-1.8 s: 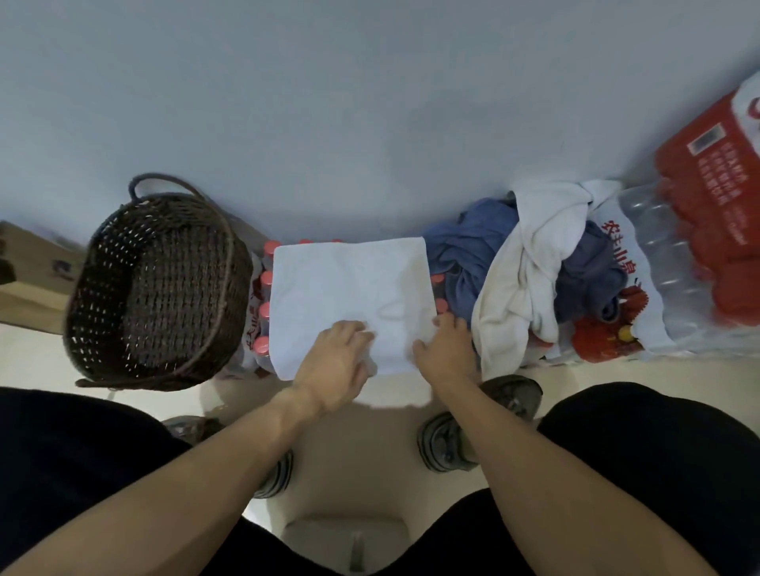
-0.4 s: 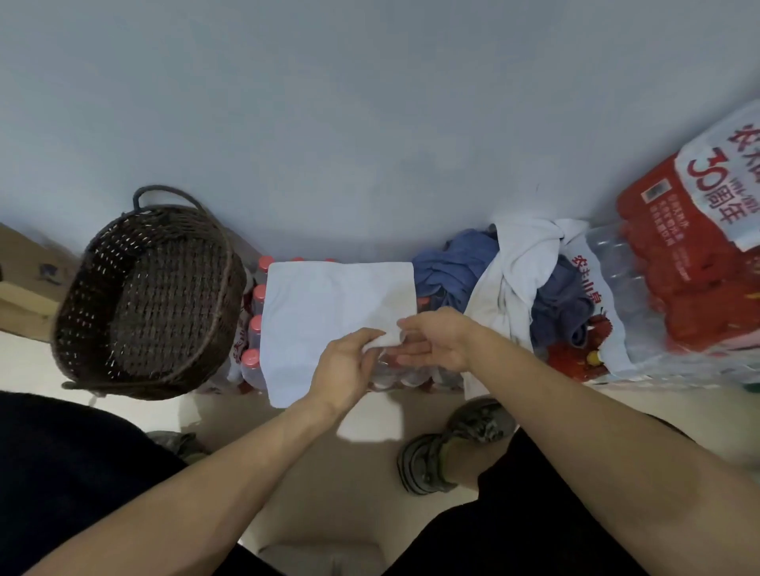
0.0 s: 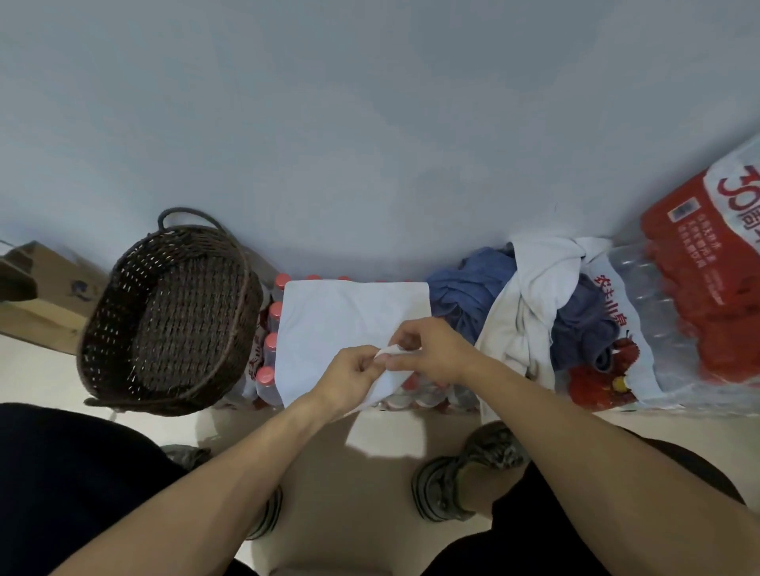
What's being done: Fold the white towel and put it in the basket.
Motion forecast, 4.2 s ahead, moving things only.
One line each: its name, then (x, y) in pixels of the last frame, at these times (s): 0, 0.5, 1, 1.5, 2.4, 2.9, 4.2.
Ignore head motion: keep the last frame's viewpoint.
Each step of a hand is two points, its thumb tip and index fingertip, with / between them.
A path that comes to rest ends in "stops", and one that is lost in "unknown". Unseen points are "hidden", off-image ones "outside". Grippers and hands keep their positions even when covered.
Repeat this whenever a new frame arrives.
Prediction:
white towel: (344, 330) (364, 339) (368, 356) (362, 354) (358, 361) (354, 364) (362, 367)
left hand: (387, 354)/(378, 377) (321, 407)/(313, 400) (300, 336)/(290, 351) (282, 353)/(277, 347) (286, 389)/(280, 404) (280, 383)/(275, 400) (308, 361)/(299, 345)
right hand: (382, 362)/(396, 356) (438, 328)/(445, 332) (440, 325)/(440, 335) (434, 324)/(437, 322) (434, 372)/(437, 366) (419, 351)/(429, 350) (406, 359)/(413, 349)

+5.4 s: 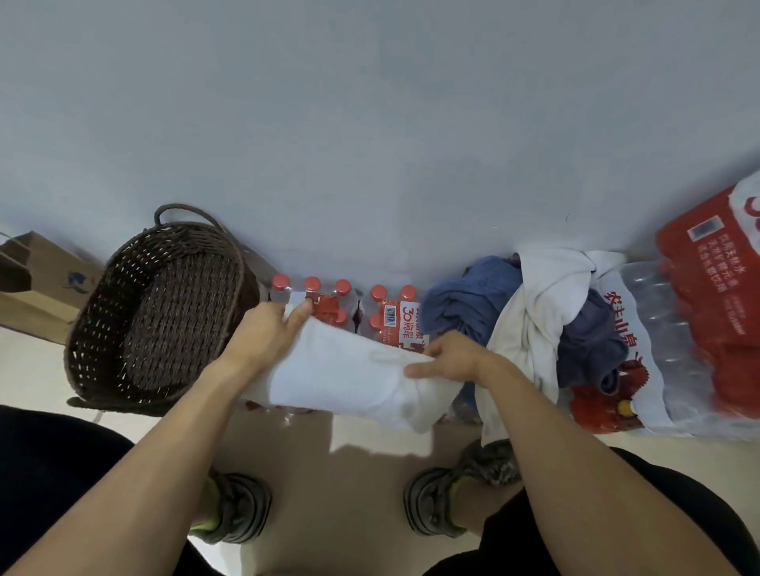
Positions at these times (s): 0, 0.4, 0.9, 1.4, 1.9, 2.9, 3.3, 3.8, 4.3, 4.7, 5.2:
white towel: (354, 373) (361, 369) (362, 366) (383, 357) (369, 366) (334, 358) (332, 358) (358, 354) (375, 374) (378, 373) (400, 371)
left hand: (308, 302)/(284, 335) (285, 329)/(281, 339) (348, 376)/(345, 340) (362, 372)/(360, 336) (365, 328)/(371, 336) (307, 345)/(286, 344) (322, 371)/(297, 375) (357, 345)/(357, 326) (354, 324)/(362, 342) (346, 314)/(359, 333) (377, 375)/(359, 346)
right hand: (402, 373)/(417, 373) (429, 348)/(438, 334) (411, 361)/(436, 361) (454, 332)/(455, 340) (382, 319)/(390, 307) (341, 373)/(354, 329) (341, 375)/(353, 331) (362, 352)/(359, 275) (385, 361)/(387, 348) (401, 340)/(393, 337) (420, 348)/(439, 323)

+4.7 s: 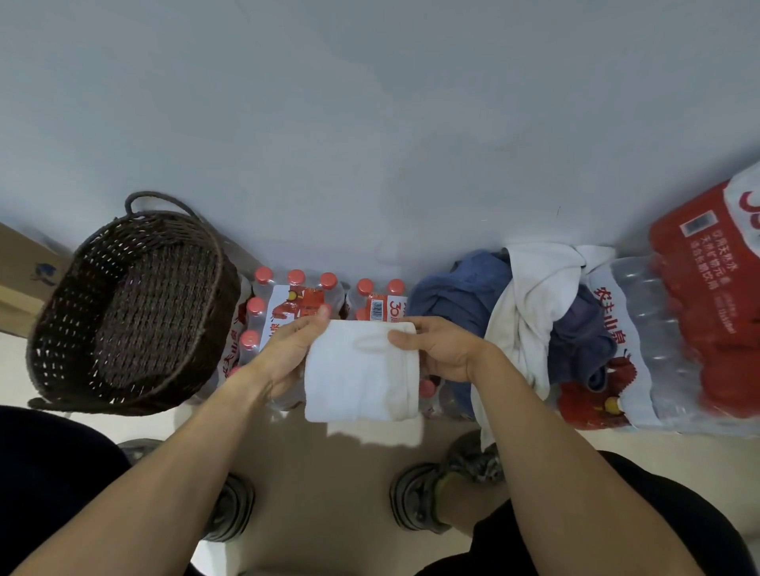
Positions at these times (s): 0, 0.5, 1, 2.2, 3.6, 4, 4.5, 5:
white towel: (362, 371) (386, 368) (378, 369) (379, 360) (363, 363) (366, 368) (358, 372) (358, 371)
left hand: (329, 309)/(343, 329) (362, 373)/(344, 341) (355, 369)/(327, 351) (345, 360)/(336, 375) (325, 378)/(325, 363) (347, 380)/(344, 359) (329, 347)/(314, 356) (340, 360)/(331, 379)
right hand: (386, 337)/(379, 333) (407, 344)/(427, 318) (385, 390)/(421, 392) (413, 389)/(429, 398) (380, 402)/(370, 367) (375, 392)/(385, 357) (388, 352)/(392, 349) (389, 355)/(394, 353)

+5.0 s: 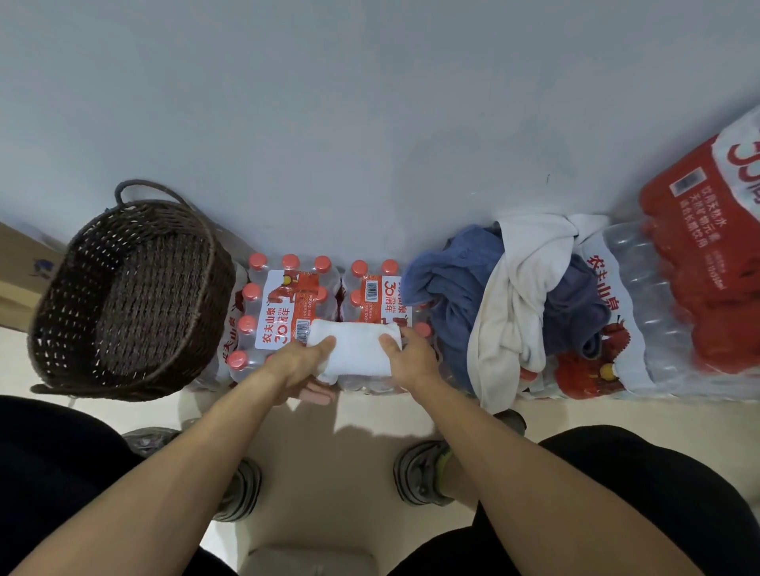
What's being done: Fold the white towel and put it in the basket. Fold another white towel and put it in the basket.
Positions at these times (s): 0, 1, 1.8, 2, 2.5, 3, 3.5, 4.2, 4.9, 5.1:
white towel: (354, 349) (320, 319) (93, 306) (110, 337) (129, 355) (140, 349) stops
white towel: (518, 297) (518, 297) (518, 297) (518, 297) (518, 297) (518, 297) (510, 317) (519, 306) (319, 304) (302, 308)
left hand: (335, 339)/(328, 359) (331, 289)/(335, 270) (83, 300)/(88, 281) (93, 321)/(103, 306) (114, 343)/(130, 329) (218, 263)/(213, 251) (510, 315)/(494, 287) (534, 240)/(543, 258) (353, 239)/(347, 247) (318, 251)/(323, 259)
right hand: (384, 333)/(390, 332) (292, 347)/(317, 243) (122, 298)/(130, 283) (141, 332)/(157, 323) (162, 363)/(179, 327) (301, 257)/(303, 239) (515, 297)/(527, 264) (560, 235)/(564, 232) (352, 281)/(339, 250) (333, 274)/(346, 208)

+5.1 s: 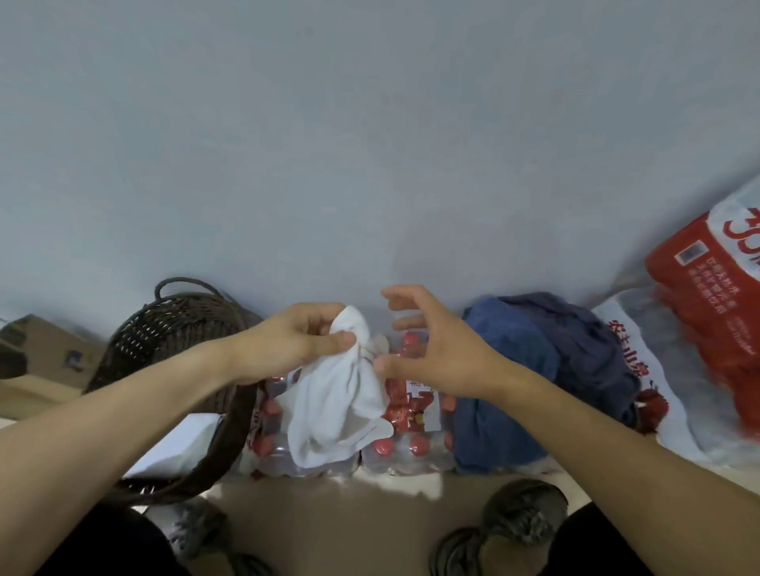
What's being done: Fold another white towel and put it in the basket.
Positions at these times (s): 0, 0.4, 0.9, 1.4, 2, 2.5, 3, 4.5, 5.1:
white towel: (335, 392) (350, 366) (345, 350) (343, 382) (334, 387) (325, 401) (332, 420) (368, 407) (354, 413)
left hand: (355, 339)/(358, 345) (312, 297)/(323, 321) (301, 287)/(302, 307) (354, 372)/(357, 299) (353, 365)/(330, 363) (305, 388)/(297, 362) (321, 425)/(315, 399) (356, 409)/(340, 403) (316, 400)/(320, 399)
right hand: (371, 362)/(379, 297) (369, 353)/(382, 334) (426, 353)/(432, 344) (387, 333)/(365, 298) (382, 398)/(385, 383) (374, 372)/(380, 378) (351, 445)/(352, 411) (434, 375)/(439, 380) (392, 421)/(403, 417)

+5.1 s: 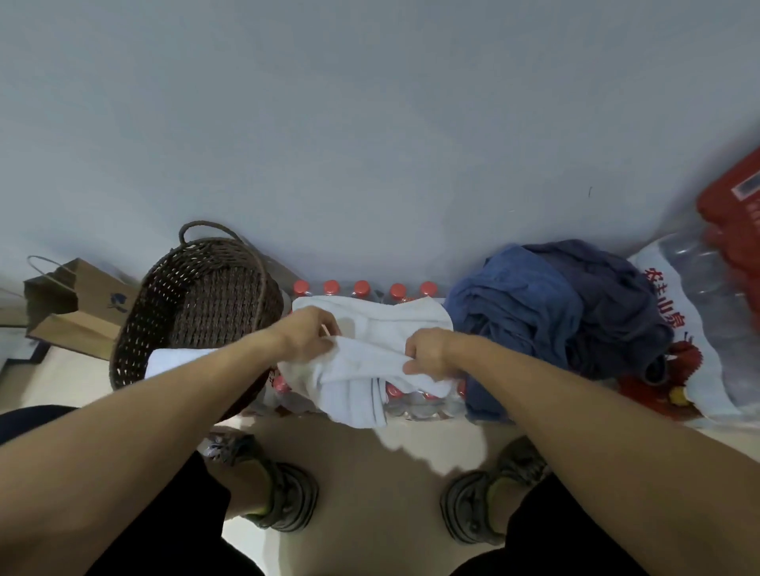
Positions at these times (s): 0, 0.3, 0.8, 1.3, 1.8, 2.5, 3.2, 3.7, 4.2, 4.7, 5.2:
white towel: (366, 354) (367, 351) (364, 339) (321, 342) (314, 323) (343, 323) (332, 294) (364, 297) (382, 355) (384, 374) (364, 360)
left hand: (330, 341)/(334, 340) (349, 341)/(343, 334) (356, 386)/(365, 379) (341, 296)/(331, 299) (331, 261)/(326, 266) (329, 269)/(313, 277) (343, 238)/(344, 249) (291, 202)/(298, 227) (335, 371)/(312, 362) (300, 385)/(331, 366) (306, 333)/(306, 331)
right hand: (405, 364)/(417, 362) (410, 322)/(408, 320) (391, 375)/(396, 357) (339, 344)/(355, 324) (338, 335)/(348, 335) (357, 301)/(388, 322) (359, 307)/(349, 288) (401, 292)/(403, 304) (463, 402)/(450, 377) (459, 407)/(446, 396) (402, 310)/(411, 318)

